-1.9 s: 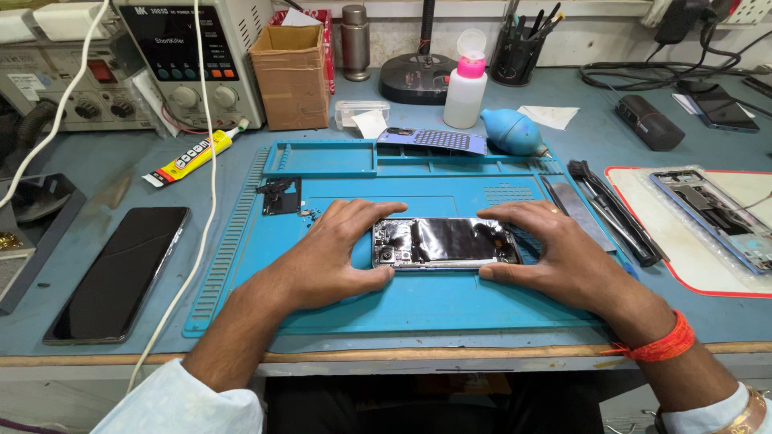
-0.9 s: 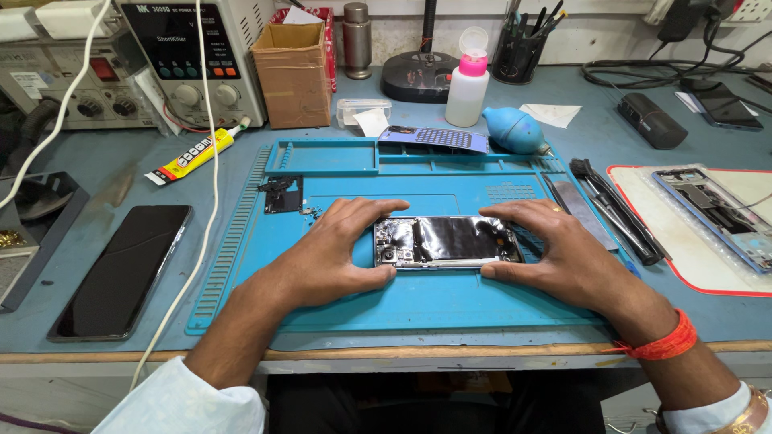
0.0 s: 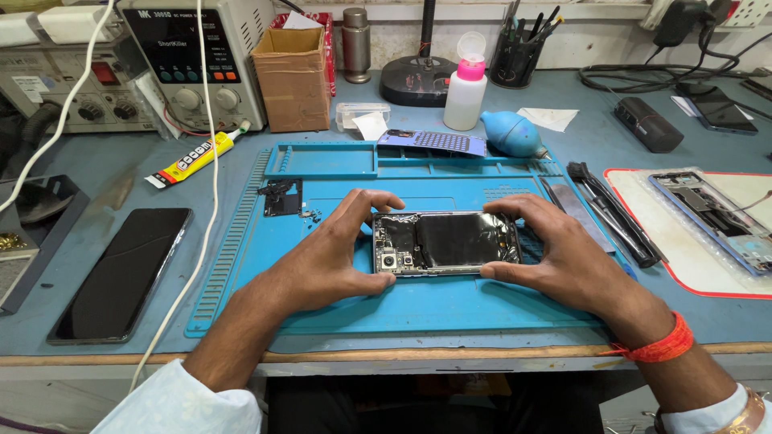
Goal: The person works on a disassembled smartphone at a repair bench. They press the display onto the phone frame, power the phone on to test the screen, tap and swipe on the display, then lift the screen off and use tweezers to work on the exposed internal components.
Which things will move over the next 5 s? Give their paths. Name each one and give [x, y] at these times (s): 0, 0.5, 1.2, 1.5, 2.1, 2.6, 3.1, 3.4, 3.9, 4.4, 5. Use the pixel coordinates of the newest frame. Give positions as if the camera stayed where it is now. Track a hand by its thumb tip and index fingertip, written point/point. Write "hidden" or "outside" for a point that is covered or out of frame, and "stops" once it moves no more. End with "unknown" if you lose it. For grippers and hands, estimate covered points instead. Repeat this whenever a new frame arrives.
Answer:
opened smartphone body with battery and black foil flap: [446, 242] [446, 241] [452, 244] [453, 248] [451, 250] [436, 232] [431, 213] [427, 209] [430, 218] stops
left hand: [391, 284]/[401, 205] [390, 283]/[404, 204] [391, 284]/[411, 205] [396, 281]/[412, 199] [400, 250]/[398, 186] [369, 188]/[384, 170] [419, 129]/[419, 106] [414, 133]/[426, 111] [401, 119]/[444, 121] [404, 120]/[452, 123] [401, 117]/[450, 123]
right hand: [484, 275]/[486, 208] [488, 262]/[496, 205] [509, 228]/[529, 230] [470, 194]/[484, 224] [425, 217]/[414, 211] [447, 281]/[443, 189] [412, 237]/[448, 174] [424, 234]/[434, 174] [454, 211]/[443, 182] [456, 204]/[457, 189] [458, 210]/[449, 187]

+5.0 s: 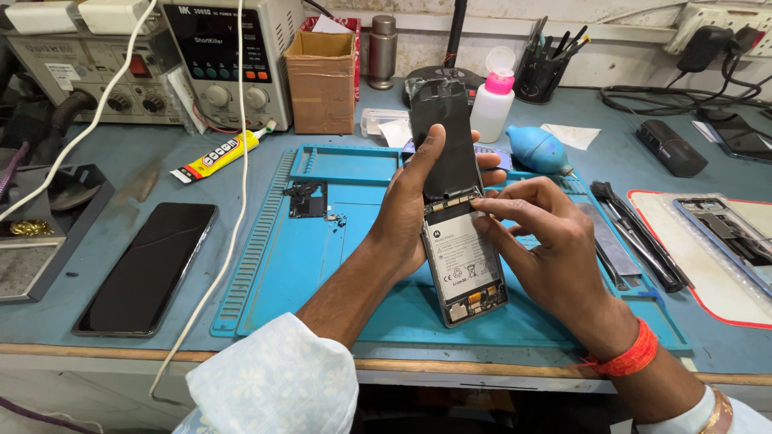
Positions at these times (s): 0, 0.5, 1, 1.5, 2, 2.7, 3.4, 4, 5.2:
opened smartphone body with battery and black foil flap: [455, 229] [453, 231] [457, 232] [450, 234] [448, 238] [446, 238] [442, 223] [459, 268] [446, 270]
left hand: [432, 127]/[477, 135] [426, 127]/[478, 137] [428, 133]/[495, 162] [425, 133]/[487, 155] [424, 135]/[481, 139] [424, 135]/[483, 141] [411, 152]/[407, 145] [378, 222]/[392, 186] [404, 296]/[417, 252]
right hand: [481, 223]/[474, 200] [476, 231]/[478, 198] [475, 229]/[472, 205] [457, 233]/[450, 208] [453, 226]/[450, 211] [449, 226]/[454, 212] [464, 290]/[472, 203] [486, 300]/[458, 253] [472, 310]/[446, 286]

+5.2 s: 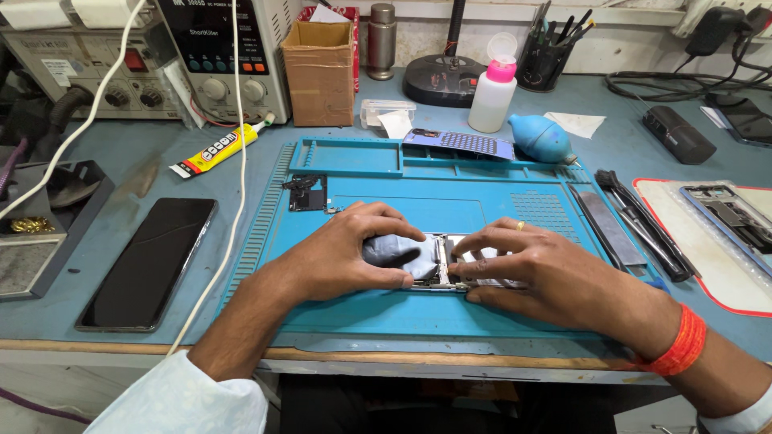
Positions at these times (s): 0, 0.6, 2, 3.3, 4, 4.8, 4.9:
opened smartphone body with battery and black foil flap: [449, 262] [453, 260] [433, 263] [471, 264] [449, 272] [470, 284] [470, 284]
blue-framed phone display assembly: [736, 224] [736, 224] [721, 235] [538, 188] [546, 158] [501, 175] [490, 173]
left hand: [406, 288]/[419, 244] [436, 308]/[442, 241] [400, 302]/[407, 242] [458, 260]/[450, 176] [462, 318]/[424, 231] [437, 202]/[428, 195] [454, 205]/[440, 194]
right hand: [475, 301]/[448, 278] [477, 302]/[451, 275] [701, 247]/[734, 209] [565, 197]/[508, 190] [568, 160]/[516, 158] [520, 175]/[494, 163] [514, 185]/[491, 179]

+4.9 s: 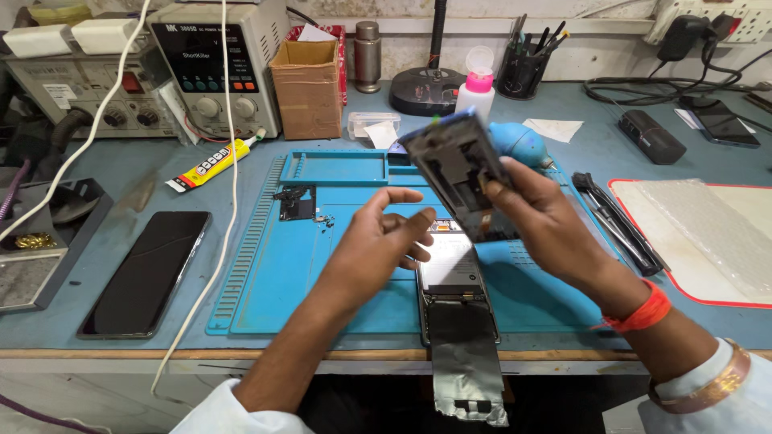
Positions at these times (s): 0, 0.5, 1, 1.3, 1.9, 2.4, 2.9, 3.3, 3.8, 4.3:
opened smartphone body with battery and black foil flap: [456, 285] [440, 267] [433, 270] [427, 256] stops
blue-framed phone display assembly: [464, 178] [467, 177] [441, 192] [424, 191] [445, 206] [456, 235] [463, 231] [451, 213] [464, 212] [468, 204]
left hand: [436, 209]/[425, 200] [473, 343]/[460, 245] [396, 320]/[428, 242] [456, 276]/[434, 216] [415, 232]/[420, 226] [414, 260]/[410, 252] [410, 237]/[404, 229] [430, 229]/[421, 206] [428, 228]/[417, 201] [426, 220]/[413, 191]
right hand: [494, 189]/[473, 184] [495, 189]/[486, 181] [471, 205]/[460, 181] [452, 207]/[437, 180] [471, 220]/[452, 189] [487, 250]/[463, 222] [492, 242]/[469, 216] [472, 233]/[450, 211] [487, 266]/[455, 242] [475, 267]/[454, 248]

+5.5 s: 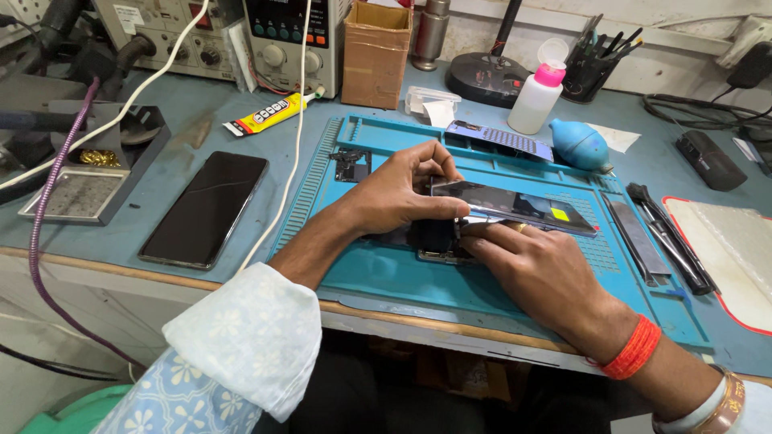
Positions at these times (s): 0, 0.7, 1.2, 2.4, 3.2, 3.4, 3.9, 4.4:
blue-framed phone display assembly: [513, 206] [516, 211] [521, 216] [519, 224] [527, 212] stops
left hand: [462, 214]/[453, 178] [468, 217]/[457, 179] [474, 221]/[462, 178] [473, 222]/[460, 184] [478, 213]/[462, 175] stops
right hand: [490, 263]/[468, 244] [501, 270]/[464, 249] [492, 273]/[474, 254] [493, 286]/[468, 255] [493, 253]/[473, 237] [487, 252]/[478, 239] [485, 255]/[470, 240] [493, 263]/[467, 244]

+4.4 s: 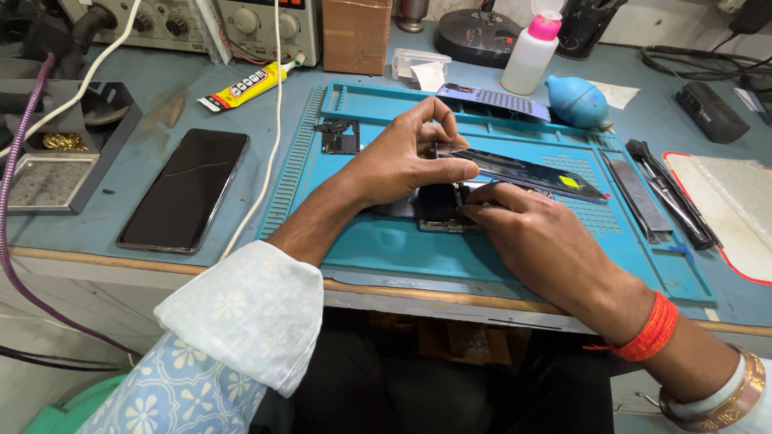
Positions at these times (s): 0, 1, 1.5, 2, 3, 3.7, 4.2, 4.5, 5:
right hand: [491, 231]/[464, 214] [492, 232]/[472, 217] [491, 237]/[475, 221] [499, 243]/[470, 218] [491, 226]/[469, 208] [499, 228]/[468, 210] [501, 228]/[469, 218] [503, 237]/[467, 217] [509, 230]/[470, 206]

